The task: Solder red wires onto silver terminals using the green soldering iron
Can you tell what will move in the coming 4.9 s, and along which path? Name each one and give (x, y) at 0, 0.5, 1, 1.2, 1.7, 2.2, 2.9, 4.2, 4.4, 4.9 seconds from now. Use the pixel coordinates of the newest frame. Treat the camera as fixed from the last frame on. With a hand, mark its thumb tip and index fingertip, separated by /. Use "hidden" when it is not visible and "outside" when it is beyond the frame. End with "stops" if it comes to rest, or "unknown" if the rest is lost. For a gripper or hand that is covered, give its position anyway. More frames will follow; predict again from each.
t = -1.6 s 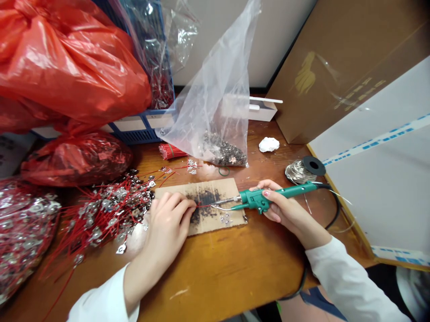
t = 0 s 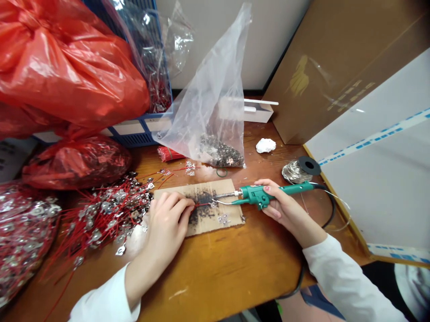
green soldering iron: (259, 194) (258, 195) (258, 196) (258, 196) (257, 199) (259, 206) stops
right hand: (262, 187)/(258, 185) (261, 188)/(256, 187) (261, 189)/(256, 187) (261, 189)/(255, 188) (259, 192)/(252, 190) (264, 198)/(257, 195) stops

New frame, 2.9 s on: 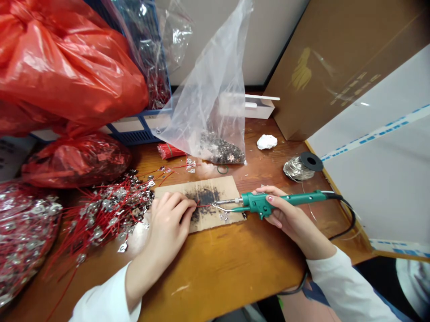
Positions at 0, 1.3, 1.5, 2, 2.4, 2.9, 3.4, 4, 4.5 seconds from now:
green soldering iron: (260, 202) (259, 202) (259, 202) (260, 202) (260, 201) (267, 194) stops
right hand: (265, 196)/(257, 192) (264, 195)/(258, 192) (264, 195)/(257, 192) (263, 195)/(258, 192) (264, 194)/(258, 191) (271, 187)/(263, 184) (274, 185)/(264, 182) stops

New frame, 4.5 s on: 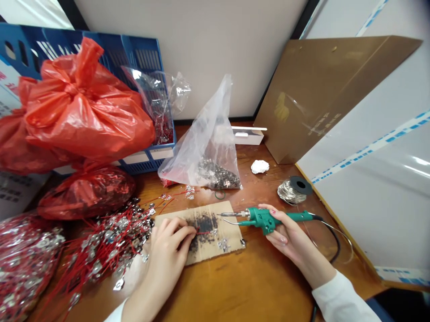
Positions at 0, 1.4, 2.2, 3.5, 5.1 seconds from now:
short red wire: (202, 233) (201, 231) (201, 233) (180, 249) (180, 249)
left hand: (191, 231)/(197, 235) (192, 233)/(196, 236) (192, 233)/(196, 236) (70, 265)/(78, 263) unknown

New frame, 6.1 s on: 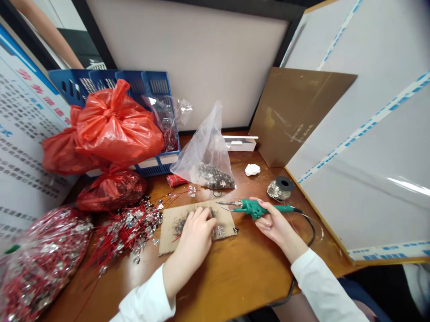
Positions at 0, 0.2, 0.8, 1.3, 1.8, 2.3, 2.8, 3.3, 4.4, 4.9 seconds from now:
green soldering iron: (255, 208) (255, 208) (255, 208) (255, 208) (256, 208) (255, 208) (254, 209) (254, 210) (252, 214) (248, 218)
short red wire: (189, 232) (189, 232) (189, 232) (189, 232) (189, 232) (189, 232) (189, 232) (194, 222) (203, 230) (205, 229)
left hand: (207, 225)/(215, 233) (211, 229)/(212, 233) (207, 217)/(211, 223) (208, 216)/(209, 220) (207, 213)/(208, 217) (208, 214)/(207, 219) (179, 217)/(177, 224) (186, 224)/(188, 230) (194, 231)/(196, 240) (196, 230)/(197, 239)
right hand: (257, 203)/(252, 199) (258, 203)/(252, 199) (258, 203)/(252, 199) (259, 202)/(253, 199) (259, 202)/(253, 199) (259, 203)/(253, 199) (258, 204)/(252, 202) (257, 204)/(252, 202) (254, 207)/(250, 205) (250, 212)/(246, 209)

